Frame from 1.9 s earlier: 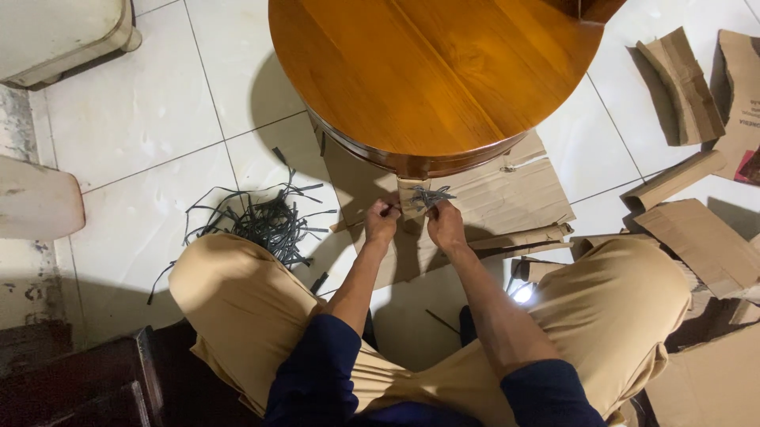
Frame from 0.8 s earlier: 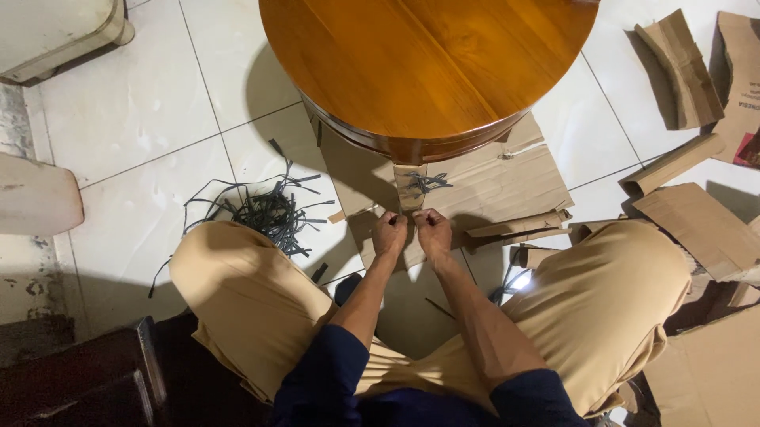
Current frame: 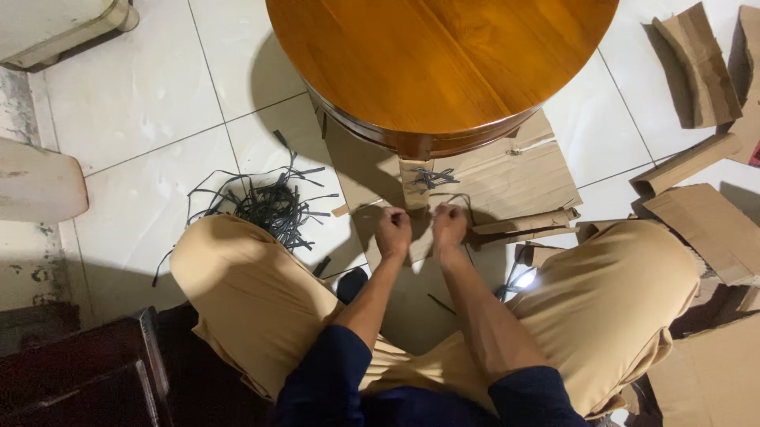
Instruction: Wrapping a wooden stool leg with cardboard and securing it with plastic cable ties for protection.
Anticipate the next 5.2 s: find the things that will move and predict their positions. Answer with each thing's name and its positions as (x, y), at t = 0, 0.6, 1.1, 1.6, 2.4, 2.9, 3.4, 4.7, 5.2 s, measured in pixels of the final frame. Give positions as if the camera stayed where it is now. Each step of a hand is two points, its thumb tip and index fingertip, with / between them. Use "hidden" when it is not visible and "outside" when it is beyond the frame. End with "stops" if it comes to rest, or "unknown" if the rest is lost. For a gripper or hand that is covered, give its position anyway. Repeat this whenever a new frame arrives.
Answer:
black plastic tie strip: (449, 199) (424, 194) (424, 203) (426, 217) (428, 214) (427, 212) (429, 206) (426, 209) (419, 196)
left hand: (403, 214)/(403, 214) (404, 193)/(405, 182) (401, 198)/(401, 204) (417, 207)/(413, 209) (433, 205)/(423, 209) (429, 206)/(423, 209) (429, 211)/(425, 210) (416, 208)/(421, 219) (395, 188)/(398, 192)
right hand: (443, 206)/(440, 208) (443, 195)/(440, 190) (447, 195)/(446, 197) (442, 213)/(436, 213) (436, 216)/(434, 219) (436, 213)/(432, 214) (441, 207)/(438, 209) (438, 205)/(433, 204) (435, 193)/(435, 184)

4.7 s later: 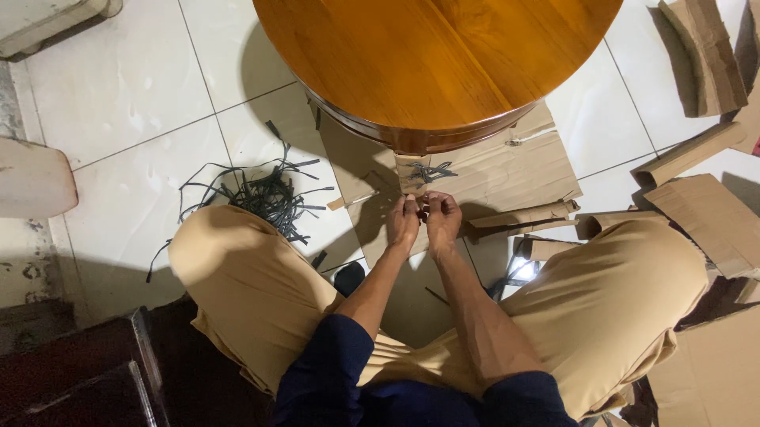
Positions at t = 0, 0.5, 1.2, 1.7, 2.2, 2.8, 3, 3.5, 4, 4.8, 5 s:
left hand: (411, 198)/(416, 209) (390, 178)/(392, 182) (389, 185)/(388, 193) (410, 198)/(411, 196) (421, 192)/(416, 191) (421, 191)/(413, 192) (422, 191)/(412, 191) (420, 190)/(416, 193) (427, 193)/(422, 192) (421, 195)/(418, 201) (419, 195)/(418, 202)
right hand: (433, 195)/(428, 194) (430, 182)/(430, 173) (443, 184)/(442, 186) (427, 201)/(424, 204) (413, 206)/(408, 208) (423, 199)/(420, 198) (426, 197)/(421, 196) (438, 203)/(432, 202) (440, 188)/(435, 187) (426, 191)/(421, 197) (424, 192)/(421, 198)

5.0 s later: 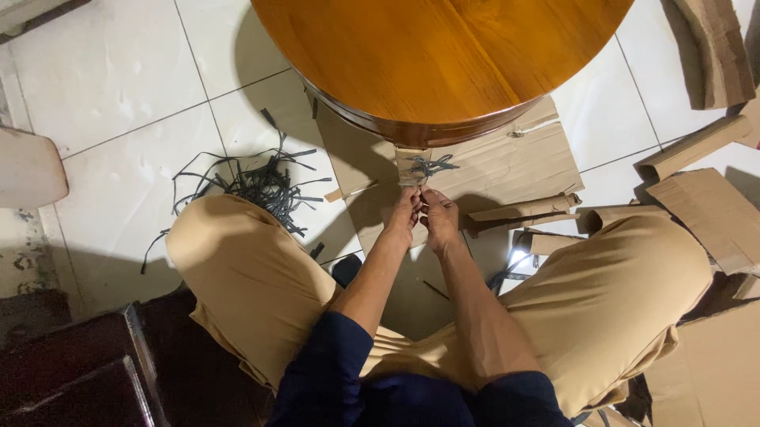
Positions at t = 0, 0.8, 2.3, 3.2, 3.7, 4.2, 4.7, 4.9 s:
right hand: (423, 188)/(420, 195) (417, 197)/(416, 203) (427, 186)/(425, 194) (434, 188)/(433, 194) (444, 175)/(444, 175) (443, 179)/(442, 176) (442, 177)/(446, 175) (442, 178)/(447, 180)

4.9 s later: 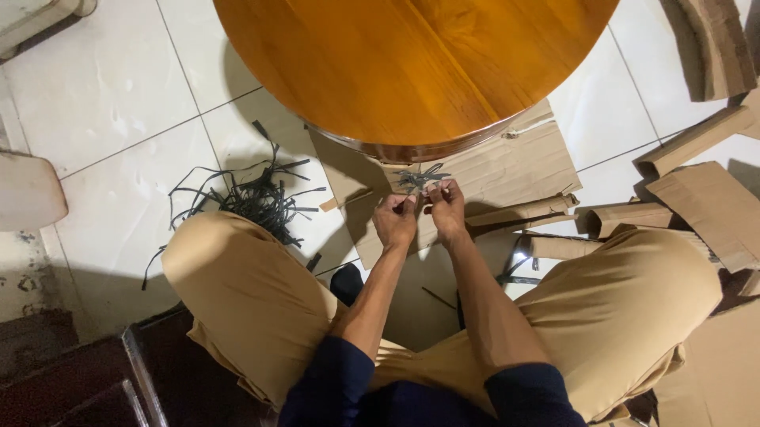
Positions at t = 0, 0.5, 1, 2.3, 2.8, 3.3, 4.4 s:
right hand: (433, 186)/(437, 188) (431, 186)/(434, 181) (435, 185)/(430, 183) (422, 200)/(418, 201) (418, 203)/(416, 205) (416, 207)/(413, 209) (422, 199)/(418, 198)

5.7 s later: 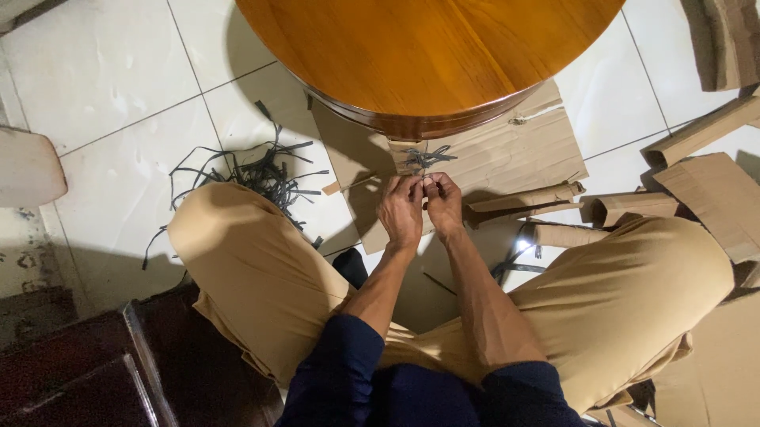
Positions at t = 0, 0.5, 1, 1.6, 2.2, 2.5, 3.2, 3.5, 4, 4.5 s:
left hand: (421, 185)/(420, 182) (418, 184)/(416, 183) (418, 182)/(415, 182) (419, 180)/(413, 180) (426, 178)/(423, 181) (424, 175)/(422, 179) (431, 188)/(424, 189) (411, 195)/(405, 196) (401, 200)/(398, 198) (368, 207)/(358, 207)
right hand: (428, 180)/(422, 180) (428, 179)/(424, 181) (434, 176)/(429, 177) (435, 175)/(431, 175) (435, 176)/(432, 177) (439, 179)/(433, 180) (447, 186)/(442, 185) (438, 189)/(435, 191) (439, 174)/(440, 178) (440, 188)/(436, 191)

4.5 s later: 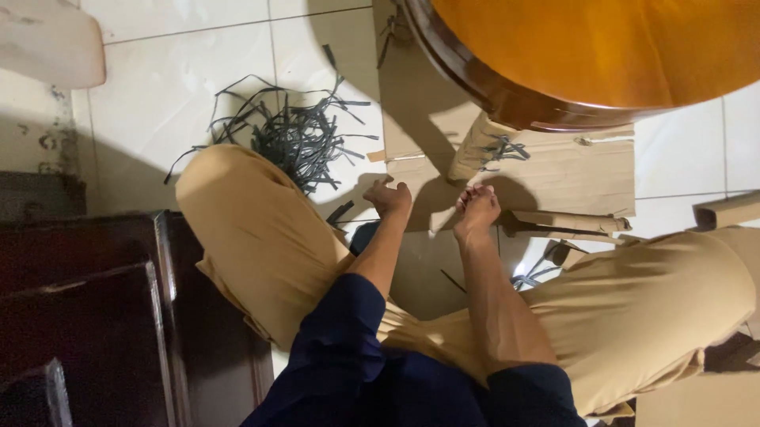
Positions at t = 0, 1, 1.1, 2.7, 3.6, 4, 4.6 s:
black plastic tie strip: hidden (338, 209) (378, 175) (409, 177) (446, 176) stops
left hand: (400, 183)/(389, 181) (374, 182)/(355, 193) (391, 176)/(383, 172) (453, 210)/(453, 198) (439, 173)/(440, 165) (442, 157)/(440, 146) (436, 167)/(432, 172)
right hand: (483, 184)/(479, 186) (459, 187)/(455, 187) (458, 187)/(455, 187) (452, 182)/(457, 189) (536, 184)/(535, 182) (483, 169)/(480, 168) (483, 182)/(480, 183)

